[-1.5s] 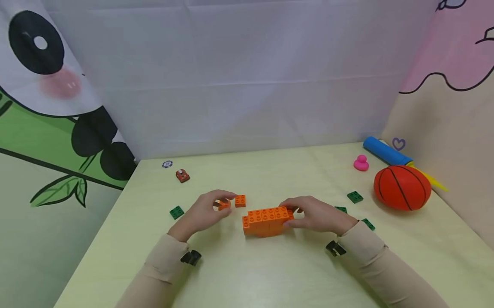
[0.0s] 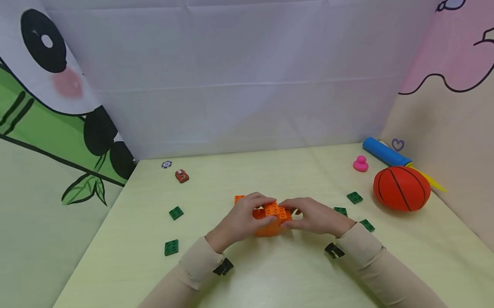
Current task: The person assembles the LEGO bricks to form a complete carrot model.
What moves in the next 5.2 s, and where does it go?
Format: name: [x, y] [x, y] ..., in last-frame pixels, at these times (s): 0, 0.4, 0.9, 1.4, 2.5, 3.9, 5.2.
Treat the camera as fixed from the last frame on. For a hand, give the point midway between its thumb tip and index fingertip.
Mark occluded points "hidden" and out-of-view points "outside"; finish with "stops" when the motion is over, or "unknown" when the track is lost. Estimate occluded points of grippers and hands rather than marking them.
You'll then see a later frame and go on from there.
small orange LEGO brick: [239, 198] [239, 198] [239, 198] [239, 198] [250, 205] [260, 210] [261, 210]
left hand: [270, 210] [270, 210] [269, 209] [238, 191] [246, 201] [255, 206] [173, 240]

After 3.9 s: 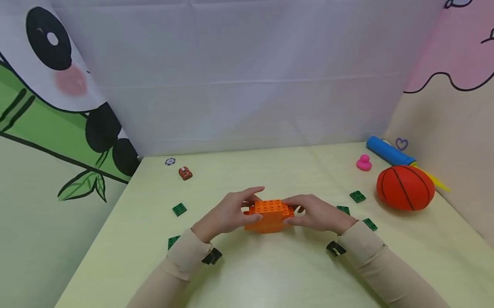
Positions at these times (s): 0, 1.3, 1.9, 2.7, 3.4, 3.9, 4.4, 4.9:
green square LEGO plate: [173, 242] [176, 243] [202, 220] [255, 206] stops
green square LEGO plate: [343, 210] [343, 210] [343, 210] [343, 210] [343, 210] [343, 211] [318, 200] [267, 203]
left hand: [257, 203] [176, 235] [201, 215] [252, 203] stops
right hand: [273, 213] [274, 213] [274, 213] [273, 214] [276, 212] [330, 211] [306, 198] [258, 199]

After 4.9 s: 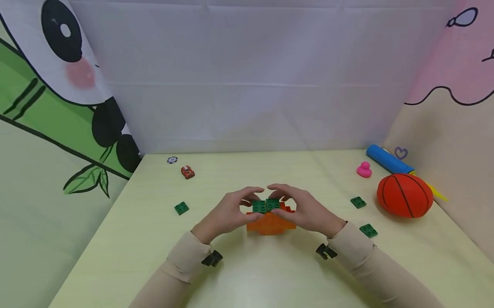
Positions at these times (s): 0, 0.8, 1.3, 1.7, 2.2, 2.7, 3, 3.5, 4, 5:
green square LEGO plate: [368, 231] [368, 231] [367, 229] [353, 222] [288, 204] stops
green square LEGO plate: [358, 202] [358, 202] [358, 202] [358, 202] [358, 202] [358, 202] [358, 202] [353, 202] [334, 199] [294, 200]
right hand: [263, 200] [270, 203] [350, 228] [339, 220] [278, 201] [283, 197] [334, 188] [340, 200] [321, 195] [284, 199]

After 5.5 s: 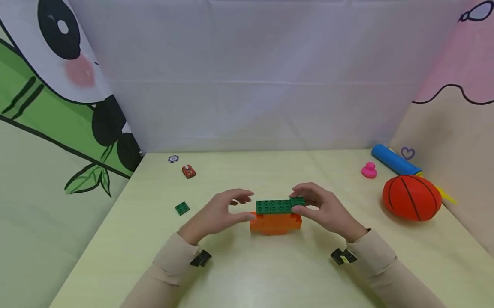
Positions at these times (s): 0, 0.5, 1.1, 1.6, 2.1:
green square LEGO plate: [182, 208] [185, 206] [254, 200] stops
left hand: [245, 204] [182, 207] [252, 202] [257, 202] [252, 207]

